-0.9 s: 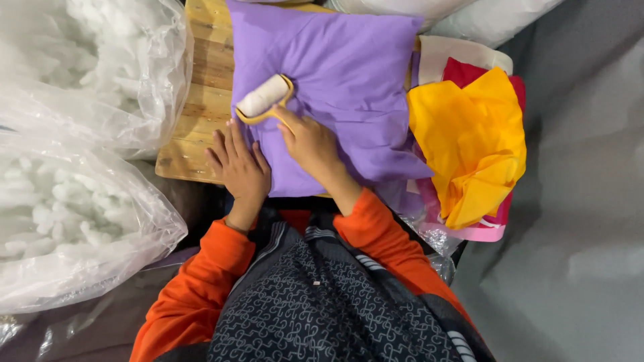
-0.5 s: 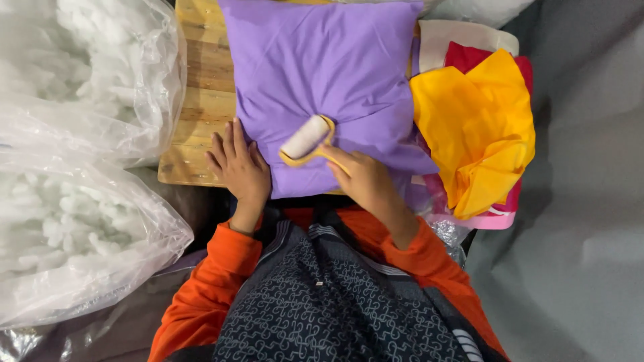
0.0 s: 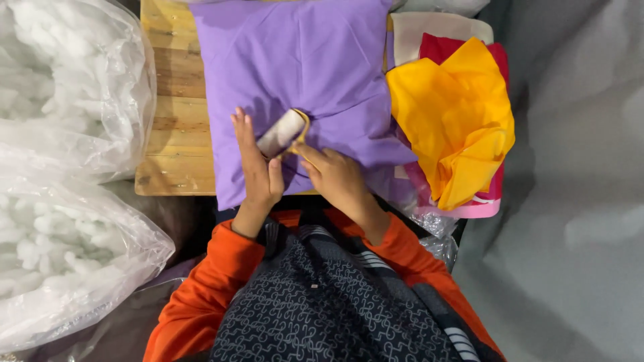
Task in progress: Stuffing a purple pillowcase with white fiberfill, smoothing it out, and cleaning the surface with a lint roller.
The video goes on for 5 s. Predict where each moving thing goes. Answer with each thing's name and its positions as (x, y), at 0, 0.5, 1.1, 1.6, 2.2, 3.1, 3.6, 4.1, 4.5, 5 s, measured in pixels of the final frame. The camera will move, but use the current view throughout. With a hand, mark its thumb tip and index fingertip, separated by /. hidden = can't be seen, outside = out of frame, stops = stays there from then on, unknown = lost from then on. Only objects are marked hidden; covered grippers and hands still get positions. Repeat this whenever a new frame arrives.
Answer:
lint roller with yellow handle: (287, 138) (354, 166) (355, 78) (360, 64) (365, 107) (392, 182) (292, 59) (313, 108) (360, 172) (214, 55)
left hand: (275, 155)/(247, 117) (297, 147)/(265, 111) (344, 160)/(314, 107) (347, 167)/(309, 107) (344, 173)/(310, 108) (342, 176)/(310, 112) (319, 180)/(276, 116) (316, 178)/(269, 115) (307, 180)/(255, 127) (295, 177)/(235, 134)
right hand: (305, 164)/(296, 147) (373, 184)/(361, 169) (367, 101)/(366, 80) (375, 82)/(372, 63) (377, 130)/(375, 109) (410, 198)/(401, 174) (307, 88)/(301, 65) (326, 138)/(322, 111) (376, 203)/(367, 175) (227, 84)/(220, 64)

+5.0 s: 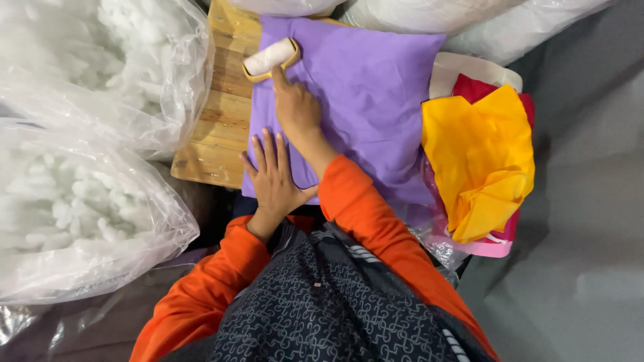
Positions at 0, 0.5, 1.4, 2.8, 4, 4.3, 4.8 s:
purple pillow: (342, 114) (342, 114) (342, 114) (362, 156) (330, 117) stops
lint roller with yellow handle: (273, 62) (343, 166) (317, 149) outside (294, 32) (284, 75) (232, 21)
left hand: (325, 185)/(279, 135) (326, 188)/(278, 132) (332, 193)/(275, 148) (169, 117)/(165, 27) (333, 176)/(300, 124) (336, 192)/(305, 138) (334, 187)/(302, 136)
right hand: (278, 90)/(276, 71) (357, 191)/(353, 168) (330, 173)/(323, 154) (583, 156)/(596, 173) (304, 55)/(295, 39) (295, 96)/(284, 77) (257, 39)/(247, 22)

